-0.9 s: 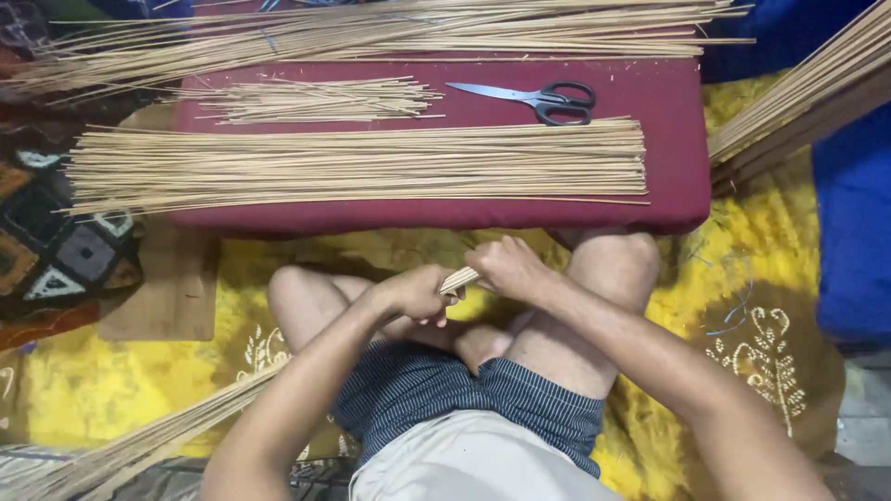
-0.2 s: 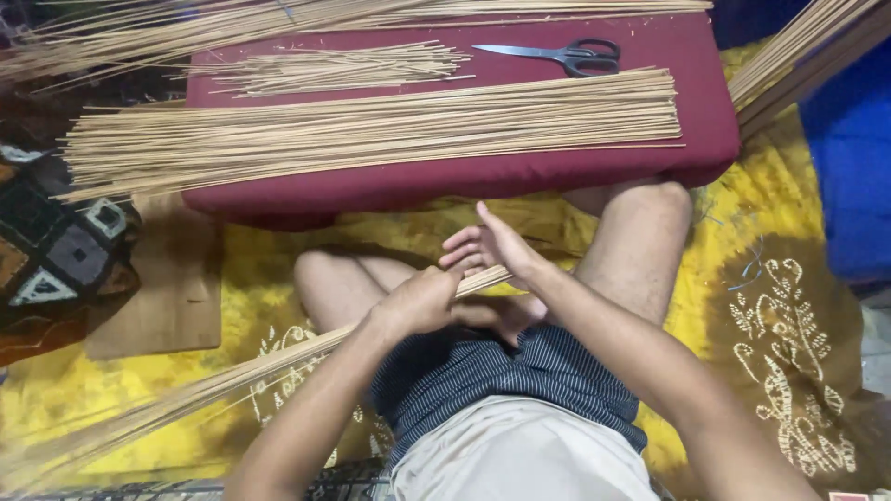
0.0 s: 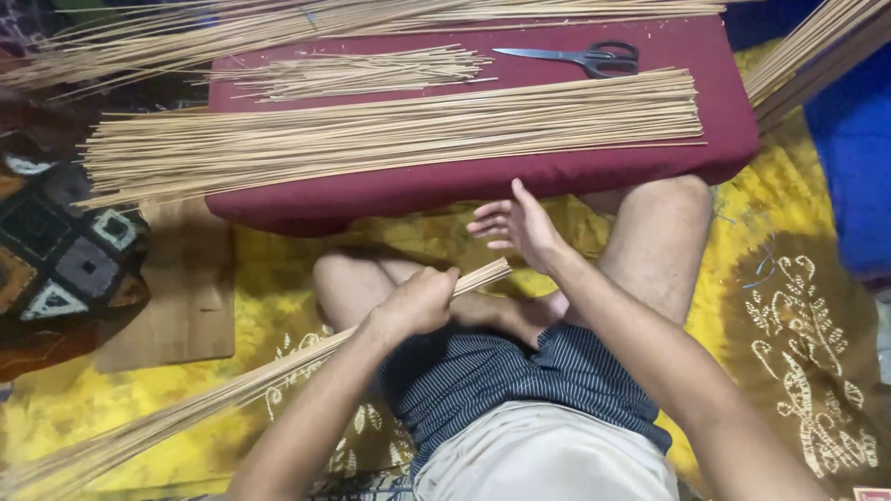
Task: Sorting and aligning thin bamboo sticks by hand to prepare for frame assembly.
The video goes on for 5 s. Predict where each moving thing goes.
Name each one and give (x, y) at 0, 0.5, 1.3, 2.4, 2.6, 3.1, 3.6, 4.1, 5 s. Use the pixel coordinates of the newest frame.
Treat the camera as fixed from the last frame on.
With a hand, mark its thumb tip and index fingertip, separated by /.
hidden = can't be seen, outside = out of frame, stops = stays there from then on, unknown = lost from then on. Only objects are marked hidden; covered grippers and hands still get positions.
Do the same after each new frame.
bundle of long thin bamboo sticks: (258, 380) (256, 371) (284, 364) (272, 346) (279, 370) (291, 362) (289, 343) (261, 379) (264, 378)
left hand: (448, 301)/(450, 294) (440, 305)/(449, 300) (489, 289)/(482, 286) (488, 282)/(477, 275) (502, 290)/(476, 279) (476, 297)/(471, 292) (483, 290)/(479, 284) (431, 293)/(428, 284) (432, 290)/(430, 282)
right hand: (517, 178)/(475, 213) (477, 215)/(464, 238) (523, 267)/(528, 253) (521, 280)/(527, 271) (519, 261)/(527, 260) (566, 178)/(536, 207) (522, 201)/(498, 236) (550, 157)/(552, 153) (540, 133)/(545, 135)

